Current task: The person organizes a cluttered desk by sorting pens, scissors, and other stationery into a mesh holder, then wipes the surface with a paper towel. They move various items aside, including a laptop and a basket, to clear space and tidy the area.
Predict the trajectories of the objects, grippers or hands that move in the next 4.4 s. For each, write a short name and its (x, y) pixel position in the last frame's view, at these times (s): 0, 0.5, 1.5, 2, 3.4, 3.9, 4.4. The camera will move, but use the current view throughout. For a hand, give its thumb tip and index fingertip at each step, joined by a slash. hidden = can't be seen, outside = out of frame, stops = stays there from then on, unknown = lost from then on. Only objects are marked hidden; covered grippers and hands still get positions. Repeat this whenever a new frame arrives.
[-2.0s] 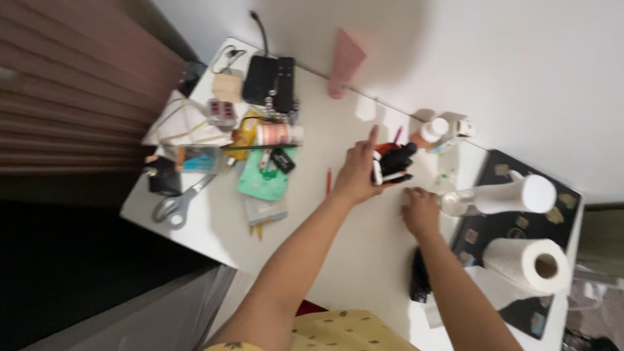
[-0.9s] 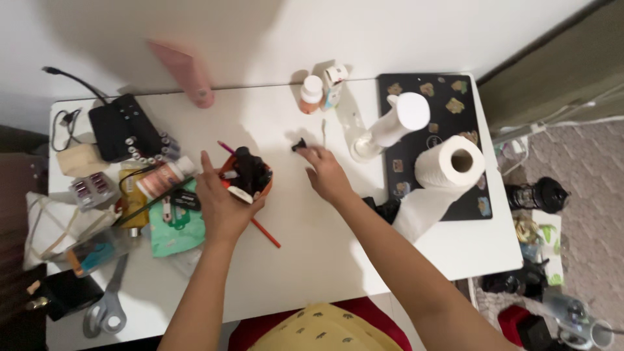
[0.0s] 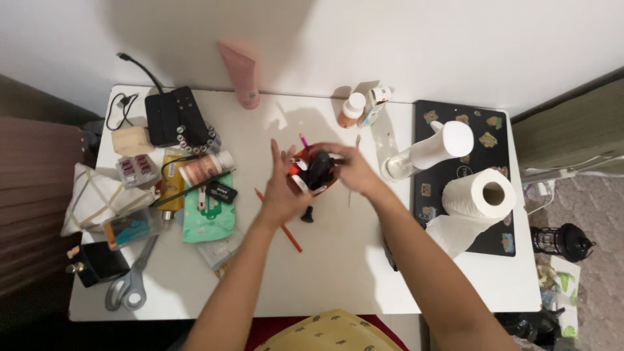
orange mesh holder: (315, 170) (314, 177) (314, 177) (314, 177) (314, 177) (331, 168) (337, 179)
orange pencil: (279, 220) (279, 218) (316, 180) (304, 135) (346, 137) stops
magenta pencil: (303, 141) (311, 132) (335, 186) (308, 137) (341, 141) stops
dark green pencil: (190, 190) (190, 190) (190, 190) (190, 190) (190, 190) (190, 190) (226, 172)
white remote control: (300, 183) (305, 182) (305, 182) (305, 182) (305, 182) (323, 175) (328, 182)
orange highlighter: (293, 170) (293, 166) (293, 166) (293, 166) (293, 166) (316, 158) (322, 159)
left hand: (312, 187)/(275, 141) (279, 209)/(266, 216) (321, 161)/(329, 162) (302, 145)/(279, 109) (288, 153)/(288, 125) (337, 200)/(306, 147) (225, 179)/(214, 158)
right hand: (339, 175)/(311, 148) (310, 140)/(309, 136) (358, 133)/(346, 131) (357, 121)/(347, 123) (328, 168)/(333, 146) (330, 144)/(333, 138) (362, 145)/(371, 126)

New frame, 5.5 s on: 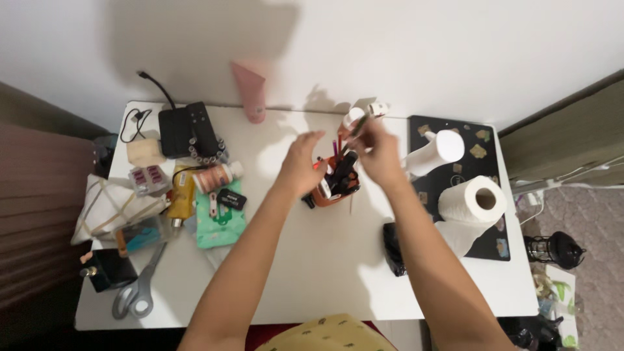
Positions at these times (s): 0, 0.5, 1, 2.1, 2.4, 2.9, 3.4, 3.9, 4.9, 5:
orange mesh holder: (332, 183) (332, 183) (332, 183) (330, 184) (333, 182) (338, 183) (330, 185) (345, 184) (315, 203) (327, 204)
dark green pencil: (356, 132) (330, 155) (334, 156) hidden hidden hidden hidden hidden hidden hidden
white remote control: (325, 188) (325, 188) (325, 188) (338, 192) (341, 195) (340, 201) (335, 205) (348, 203) (286, 190) (277, 190)
orange highlighter: (317, 166) hidden hidden hidden (325, 155) (322, 151) (313, 165) (324, 180) (271, 196) (266, 198)
large black screwdriver: hidden hidden hidden hidden hidden hidden hidden hidden (256, 174) (229, 172)
left hand: (324, 160)/(323, 128) (322, 162)/(329, 150) (330, 158)/(335, 147) (334, 168)/(331, 161) (332, 172)/(327, 163) (332, 173)/(335, 146) (322, 212)/(321, 142) (338, 206)/(340, 167) (270, 173)/(260, 170) (255, 168)/(245, 165)
right hand: (349, 141)/(354, 130) (333, 157)/(325, 142) (347, 149)/(346, 143) (352, 140)/(349, 140) (347, 146)/(344, 145) (348, 138)/(346, 144) (337, 148)/(332, 150) (370, 141)/(356, 131) (315, 212)/(310, 167) (324, 217)/(316, 171)

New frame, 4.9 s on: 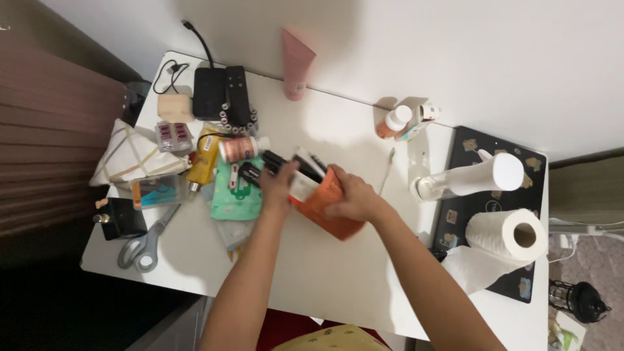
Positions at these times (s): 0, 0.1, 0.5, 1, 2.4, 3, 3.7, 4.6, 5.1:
orange mesh holder: (331, 207) (343, 210) (367, 204) (392, 193) (380, 230) stops
orange pencil: hidden hidden hidden (269, 130) (270, 135) (261, 127) (411, 212) (400, 215) (400, 215)
magenta pencil: hidden hidden hidden (273, 128) (270, 130) (260, 123) (415, 214) (402, 218) (402, 218)
white pencil: hidden hidden (332, 172) (332, 172) (332, 172) (332, 172) (332, 172) (325, 115) (417, 209)
white remote control: (303, 184) (293, 182) (281, 173) (303, 182) stops
orange highlighter: (293, 198) (286, 198) (261, 187) (280, 202) stops
green and black highlighter: hidden (291, 157) (313, 151) stops
black pen: hidden (315, 159) (360, 146) stops
large black screwdriver: (276, 162) (247, 153) (246, 130) (263, 134) (272, 131) stops
pill bottle with orange label: (243, 148) (243, 148) (243, 148) (243, 148) (243, 148) (226, 149) (236, 144) stops
left hand: (290, 163)/(280, 157) (275, 154)/(265, 148) (278, 139)/(247, 122) (272, 145)/(253, 113) (278, 174)/(259, 158) (266, 148)/(263, 151) (395, 221)/(391, 215) (328, 127)/(327, 126) (347, 203)/(350, 187)
right hand: (330, 216)/(334, 166) (338, 222)/(339, 171) (360, 225)/(354, 173) (405, 215)/(379, 162) (366, 253)/(402, 211) (407, 252)/(417, 205) (398, 215)/(399, 204) (432, 202)/(435, 180) (415, 206)/(414, 203)

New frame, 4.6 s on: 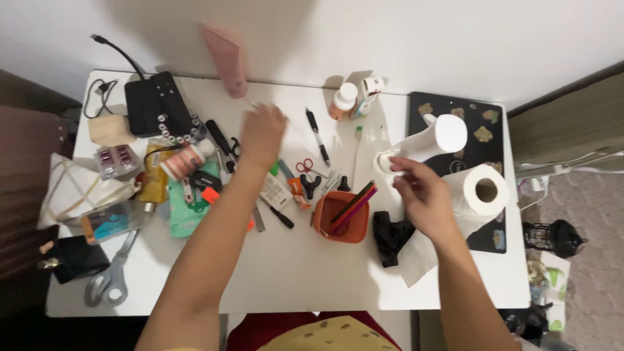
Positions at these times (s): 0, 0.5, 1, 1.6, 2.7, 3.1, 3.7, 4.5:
white pencil: (273, 115) (376, 194) (354, 209) stops
small black scissors: (235, 149) (235, 149) (235, 149) (235, 149) (242, 148) (355, 189) (382, 204) (354, 205)
left hand: (280, 127)/(279, 125) (313, 199)/(312, 182) (225, 182)/(227, 169) (270, 181)/(271, 166) (253, 145)/(244, 138) (353, 203)/(354, 185) (277, 163)/(260, 139) (229, 139)/(221, 134)
right hand: (391, 181)/(390, 159) (376, 190)/(375, 186) (387, 196)/(397, 174) (362, 196)/(370, 176) (365, 187)/(373, 162) (348, 202)/(356, 163) (379, 217)/(398, 188) (367, 207)/(389, 184)

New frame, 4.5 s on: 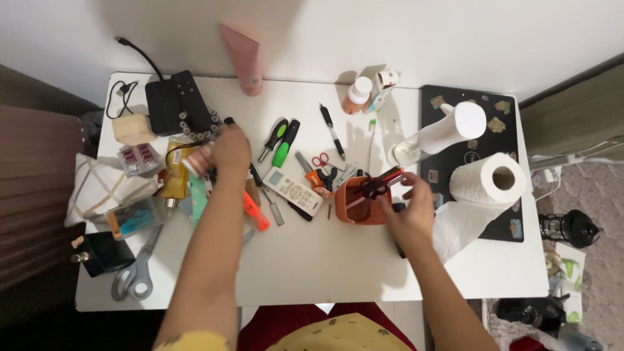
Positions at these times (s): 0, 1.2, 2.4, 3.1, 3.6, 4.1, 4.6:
orange mesh holder: (363, 201) (363, 201) (363, 201) (363, 201) (363, 201) (363, 201) (355, 214)
large black screwdriver: (232, 132) (263, 119) (166, 215) (153, 221) (304, 150) (442, 172) (368, 181)
medium black screwdriver: (256, 177) hidden hidden (249, 175) (348, 172) (412, 189) hidden
left hand: (241, 137)/(233, 132) (273, 136)/(267, 98) (182, 213)/(175, 196) (183, 217)/(170, 203) (316, 159)/(311, 135) (397, 208)/(400, 163) (354, 213)/(344, 172)
right hand: (380, 199)/(402, 176) (367, 204)/(371, 198) (274, 212)/(265, 198) (242, 164)/(244, 156) (346, 164)/(342, 152) (403, 183)/(406, 166) (350, 184)/(358, 169)

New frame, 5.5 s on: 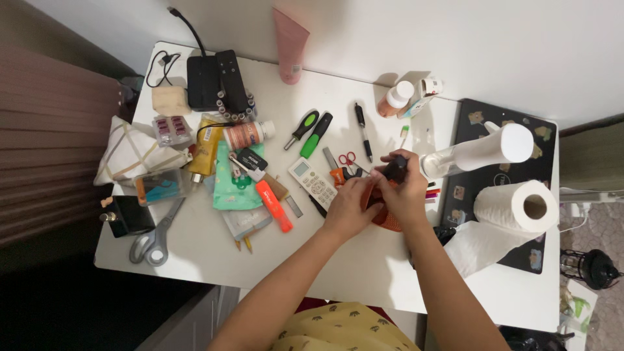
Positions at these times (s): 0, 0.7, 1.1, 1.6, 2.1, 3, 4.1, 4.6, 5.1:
white remote control: (313, 182) (313, 182) (313, 182) (313, 182) (310, 180) (372, 182) (374, 185) hidden hidden
large black screwdriver: (395, 169) (432, 161) (494, 169) (425, 153) (282, 129) stops
medium black screwdriver: hidden hidden (397, 190) (383, 157) (269, 141) (271, 154) stops
silver and white stapler: (247, 168) (247, 168) (247, 168) (247, 168) (247, 168) (247, 168) (254, 153) (321, 164) (394, 177)
left hand: (380, 208)/(372, 179) (380, 199)/(380, 175) (376, 197)/(372, 183) (385, 170)/(382, 165) (283, 148)/(264, 136) (331, 199)/(333, 178) (274, 161)/(240, 126) (389, 190)/(407, 173) (385, 187)/(387, 178)
right hand: (376, 172)/(394, 155) (415, 159)/(427, 149) (470, 168)/(486, 155) (403, 159)/(410, 135) (300, 162)/(306, 134) (361, 197)/(376, 167) (325, 238)/(311, 211) (434, 203)/(439, 183) (400, 188)/(405, 169)

